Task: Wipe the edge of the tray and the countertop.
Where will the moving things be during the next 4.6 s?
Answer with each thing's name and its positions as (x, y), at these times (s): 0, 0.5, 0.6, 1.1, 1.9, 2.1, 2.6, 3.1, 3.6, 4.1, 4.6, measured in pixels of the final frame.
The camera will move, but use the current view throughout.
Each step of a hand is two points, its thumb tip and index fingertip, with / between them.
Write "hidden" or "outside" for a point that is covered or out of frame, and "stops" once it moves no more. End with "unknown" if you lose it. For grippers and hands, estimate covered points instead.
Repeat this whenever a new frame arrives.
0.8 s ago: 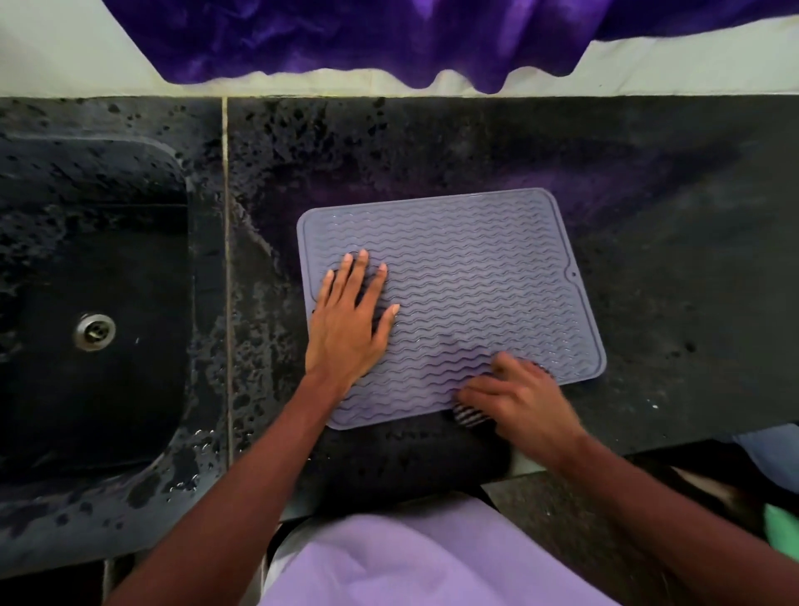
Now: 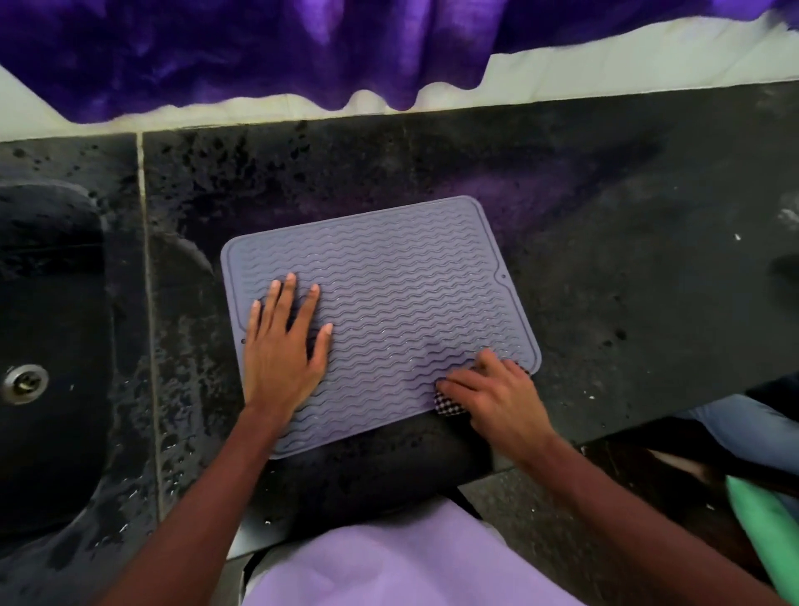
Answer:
black and white checkered cloth: (453, 401) (556, 348) (503, 340) (433, 322) (495, 242) (497, 252) (524, 313) (554, 333) (548, 374) (553, 314) (556, 289)
left hand: (324, 323)/(308, 285) (323, 323)/(306, 286) (323, 323)/(303, 287) (325, 325)/(304, 286) (405, 244)/(392, 215) (422, 242)/(412, 209) (422, 241)/(412, 208) (422, 242)/(412, 208) (423, 242)/(413, 206) (563, 270)/(551, 252) (559, 252)/(538, 257)
right hand: (465, 393)/(447, 387) (580, 363)/(557, 335) (524, 350)/(498, 325) (445, 330)/(423, 314) (504, 248)/(482, 228) (508, 259)/(487, 241) (552, 323)/(515, 306) (568, 336)/(529, 318) (565, 381)/(527, 360) (542, 300)/(539, 282) (562, 301)/(563, 294)

